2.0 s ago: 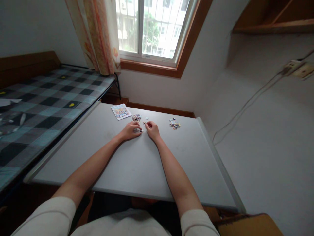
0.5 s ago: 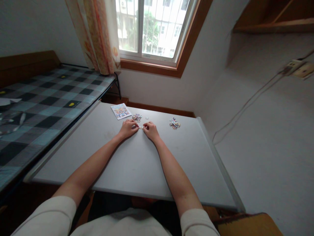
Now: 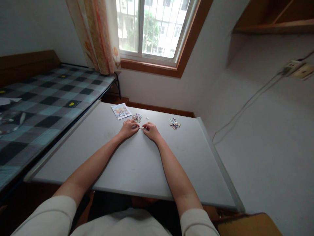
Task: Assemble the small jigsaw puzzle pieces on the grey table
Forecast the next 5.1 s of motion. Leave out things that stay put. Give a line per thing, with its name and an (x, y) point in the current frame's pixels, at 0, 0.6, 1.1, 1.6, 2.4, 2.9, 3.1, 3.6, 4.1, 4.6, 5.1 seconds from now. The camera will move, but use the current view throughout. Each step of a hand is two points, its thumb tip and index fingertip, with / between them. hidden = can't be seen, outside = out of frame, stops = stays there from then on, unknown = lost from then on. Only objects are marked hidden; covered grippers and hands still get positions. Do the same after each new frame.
left hand: (138, 128)/(139, 127) (138, 128)/(139, 128) (138, 128)/(139, 128) (138, 128)/(139, 128) (139, 128)/(139, 128) (139, 127)/(141, 127) (141, 124)/(142, 124) (139, 131)/(141, 129) (141, 134)/(143, 130) stops

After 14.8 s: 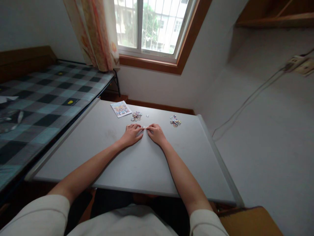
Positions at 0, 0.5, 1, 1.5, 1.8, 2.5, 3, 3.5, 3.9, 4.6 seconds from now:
left hand: (142, 135)/(145, 129) (143, 135)/(146, 131) (143, 135)/(147, 131) (143, 135)/(147, 131) (143, 135)/(147, 131) (140, 131)/(142, 130) (140, 132)/(141, 132) (140, 132)/(141, 132) (141, 132)/(141, 132) (135, 127)/(134, 121)

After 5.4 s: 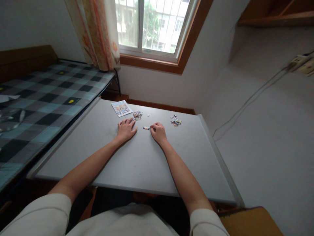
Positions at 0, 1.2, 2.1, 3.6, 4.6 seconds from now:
small jigsaw puzzle piece: (133, 120) (135, 120) (136, 122) (144, 129) (144, 129)
left hand: (136, 127)/(136, 122) (138, 129)/(138, 121) (138, 129)/(138, 124) (143, 130)/(144, 130) (144, 130)/(143, 125)
right hand: (152, 128)/(150, 128) (152, 128)/(149, 129) (152, 128)/(149, 129) (145, 131)/(143, 129) (145, 130)/(145, 130)

